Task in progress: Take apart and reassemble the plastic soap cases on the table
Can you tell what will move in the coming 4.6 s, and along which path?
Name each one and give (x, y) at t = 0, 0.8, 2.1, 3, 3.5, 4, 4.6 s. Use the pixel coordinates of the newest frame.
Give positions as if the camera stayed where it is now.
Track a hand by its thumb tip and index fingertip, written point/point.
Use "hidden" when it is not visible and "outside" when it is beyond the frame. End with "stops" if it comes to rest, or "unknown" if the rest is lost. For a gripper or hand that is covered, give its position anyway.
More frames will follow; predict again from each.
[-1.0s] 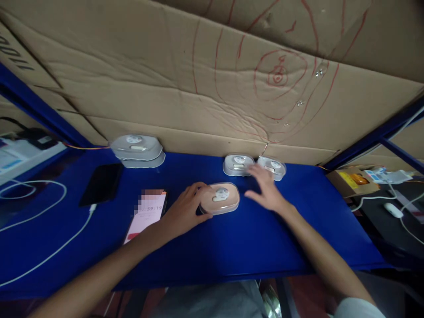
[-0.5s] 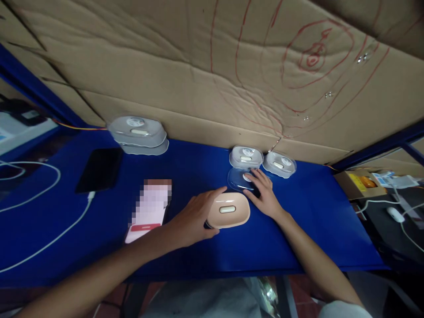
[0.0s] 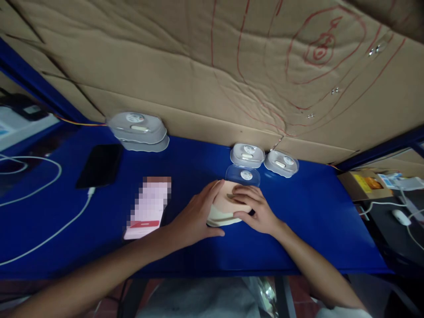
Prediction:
peach soap case tray: (229, 199) (229, 200) (220, 197) (221, 198) (217, 199) stops
clear soap case lid: (243, 176) (243, 176) (242, 176) (224, 194) (221, 196) stops
cream soap case base: (222, 218) (214, 212) hidden hidden hidden hidden hidden
left hand: (222, 231)/(223, 182) (223, 222)/(218, 177) (212, 183)/(224, 186) (212, 183)/(229, 187) (208, 182)/(220, 184) (208, 181)/(218, 184) (205, 179)/(213, 182)
right hand: (234, 216)/(231, 199) (232, 223)/(226, 203) (245, 190)/(246, 170) (234, 217)/(228, 197) (236, 215)/(231, 196) (233, 215)/(230, 196) (227, 219)/(226, 191)

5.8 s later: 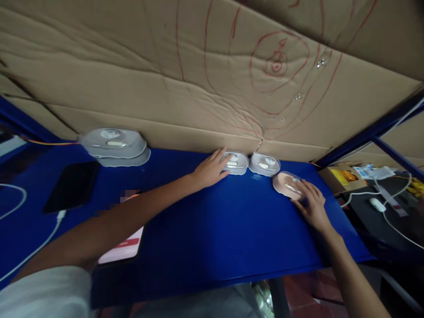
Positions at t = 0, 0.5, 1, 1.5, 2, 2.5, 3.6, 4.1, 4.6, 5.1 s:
peach soap case tray: (289, 185) (272, 164) stops
clear soap case lid: (290, 183) (273, 162) stops
grey soap case tray: (234, 163) (211, 203) (212, 213) (212, 207) (245, 178) (208, 203) (245, 212) (245, 214) (242, 213) (241, 213)
clear soap case lid: (235, 160) (210, 199) (227, 183) (226, 180) (226, 180) (226, 180) (232, 181) (245, 208) (242, 208) (242, 208)
cream soap case base: hidden hidden hidden (208, 225) (205, 197) (192, 211) hidden hidden hidden hidden
left hand: (232, 173)/(234, 158) (199, 221)/(208, 193) (201, 234)/(206, 193) (210, 238)/(205, 192) (192, 190)/(209, 203) (209, 225)/(198, 194) (223, 194)/(228, 174) (240, 228)/(243, 200) (232, 231)/(240, 201) (229, 228)/(238, 202)
right hand: (294, 198)/(297, 183) (271, 176)/(277, 161) (237, 196)/(232, 183) (220, 228)/(215, 211) (260, 175)/(245, 178) (220, 227)/(211, 206) (254, 229)/(242, 218) (253, 233)/(255, 204) (252, 229)/(248, 209) (251, 228)/(249, 210)

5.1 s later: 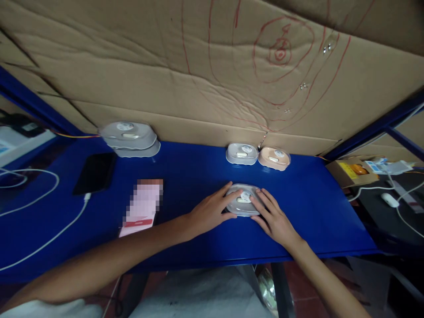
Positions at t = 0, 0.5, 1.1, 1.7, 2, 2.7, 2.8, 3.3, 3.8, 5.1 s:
grey soap case tray: (244, 201) (244, 201) (243, 200) (298, 180) (295, 164) (250, 155) stops
clear soap case lid: (244, 197) (244, 197) (244, 197) (299, 177) (296, 162) (252, 152) stops
grey soap case tray: (242, 155) (242, 155) (242, 155) (243, 154) (236, 166) (222, 198) (221, 200) (221, 196) (258, 168) (216, 195)
clear soap case lid: (242, 151) (242, 151) (242, 151) (244, 151) (237, 162) (223, 184) (231, 176) stops
cream soap case base: hidden hidden hidden hidden hidden hidden hidden (213, 212) (219, 186) hidden
left hand: (233, 216)/(241, 192) (232, 217)/(238, 186) (234, 215)/(235, 183) (235, 170)/(244, 152) (226, 177)/(236, 166) (211, 212)/(217, 179) (210, 216)/(216, 179) (217, 220)/(214, 180) (207, 187)/(213, 184) (206, 189)/(213, 186)
right hand: (254, 217)/(251, 198) (252, 217)/(245, 200) (251, 216)/(245, 200) (305, 193)/(305, 179) (300, 174)/(300, 162) (232, 205)/(226, 185) (239, 193)/(235, 176) (224, 215)/(219, 198) (272, 168)/(253, 162) (247, 186)/(242, 170)

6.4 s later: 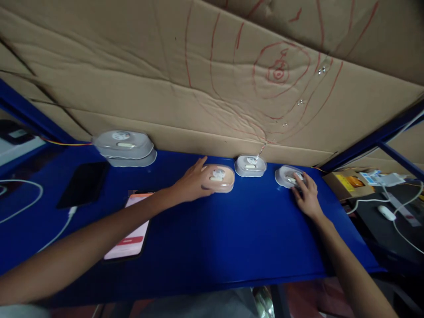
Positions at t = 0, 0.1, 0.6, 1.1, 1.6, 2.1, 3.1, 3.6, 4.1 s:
peach soap case tray: (218, 178) (216, 189) (210, 204) (215, 210) (210, 206) (240, 187) (210, 207) (208, 211) (214, 215)
clear soap case lid: (218, 175) (216, 185) (213, 199) (227, 184) (225, 182) (229, 184) (235, 188) (217, 214) (216, 214)
cream soap case base: hidden hidden hidden hidden (212, 223) (217, 214) (211, 223) hidden hidden
grey soap case tray: (290, 177) (288, 174) (255, 169) stops
clear soap case lid: (291, 174) (288, 171) (256, 165) stops
left hand: (213, 193)/(218, 169) (210, 205)/(217, 179) (214, 223)/(206, 185) (209, 233)/(208, 191) (211, 228)/(203, 183) (205, 222)/(205, 188) (201, 201)/(203, 189) (201, 199)/(208, 191) (207, 214)/(213, 197)
right hand: (292, 188)/(293, 175) (290, 184)/(290, 171) (226, 221)/(219, 197) (237, 200)/(232, 184) (223, 224)/(218, 209) (251, 195)/(241, 194) (243, 193)/(242, 178) (232, 207)/(225, 191) (236, 205)/(227, 195)

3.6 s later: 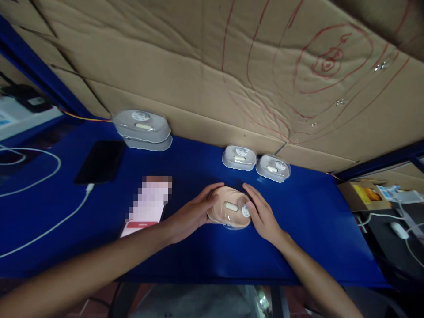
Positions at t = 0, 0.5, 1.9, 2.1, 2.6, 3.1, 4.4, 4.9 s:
peach soap case tray: (229, 207) (235, 211) (244, 210) (265, 205) (298, 177) (273, 167) stops
clear soap case lid: (235, 210) (237, 212) (245, 206) (266, 201) (298, 174) (274, 163) stops
grey soap case tray: (239, 158) (239, 158) (239, 158) (242, 159) (229, 197) (228, 205) (230, 193) (268, 174)
clear soap case lid: (240, 155) (240, 155) (240, 155) (242, 155) (231, 194) (233, 200) (260, 184) (260, 184)
cream soap case base: hidden hidden hidden hidden hidden hidden (225, 208) (227, 180)
left hand: (221, 193)/(225, 185) (226, 209)/(230, 192) (231, 198)/(240, 182) (235, 179)/(244, 164) (215, 204)/(228, 191) (218, 221)/(228, 187) (225, 217)/(220, 176) (217, 188)/(216, 181)
right hand: (247, 205)/(242, 187) (253, 204)/(245, 192) (239, 229)/(242, 199) (262, 219)/(262, 194) (293, 182)/(298, 170) (234, 228)/(231, 198) (243, 211)/(237, 198) (283, 179)/(270, 175)

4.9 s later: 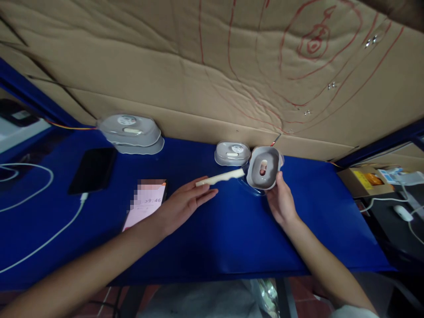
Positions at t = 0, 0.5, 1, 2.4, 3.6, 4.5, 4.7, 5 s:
grey soap case tray: (263, 168) (226, 194) (227, 196) (229, 198) (230, 198) (307, 168) (291, 164) (288, 162)
clear soap case lid: (250, 181) (250, 181) (249, 177) (231, 196) (233, 196) (308, 165) (292, 161) (289, 158)
cream soap case base: (221, 178) (222, 209) hidden hidden hidden hidden hidden hidden
grey soap case tray: (233, 155) (233, 155) (233, 155) (233, 155) (233, 155) (230, 191) (235, 209) (231, 206)
clear soap case lid: (233, 151) (233, 151) (233, 151) (233, 151) (233, 151) (231, 188) (237, 206) (233, 201)
left hand: (210, 187)/(209, 179) (221, 213)/(213, 175) (216, 195)/(215, 179) (219, 199)/(220, 176) (217, 198)/(221, 178) (220, 201)/(227, 182) (224, 227)/(231, 205) (225, 223)/(228, 196)
right hand: (277, 172)/(265, 169) (233, 217)/(226, 199) (249, 190)/(248, 173) (240, 217)/(236, 193) (238, 217)/(235, 191) (309, 179)/(311, 165) (291, 174)/(295, 160) (243, 207)/(241, 177)

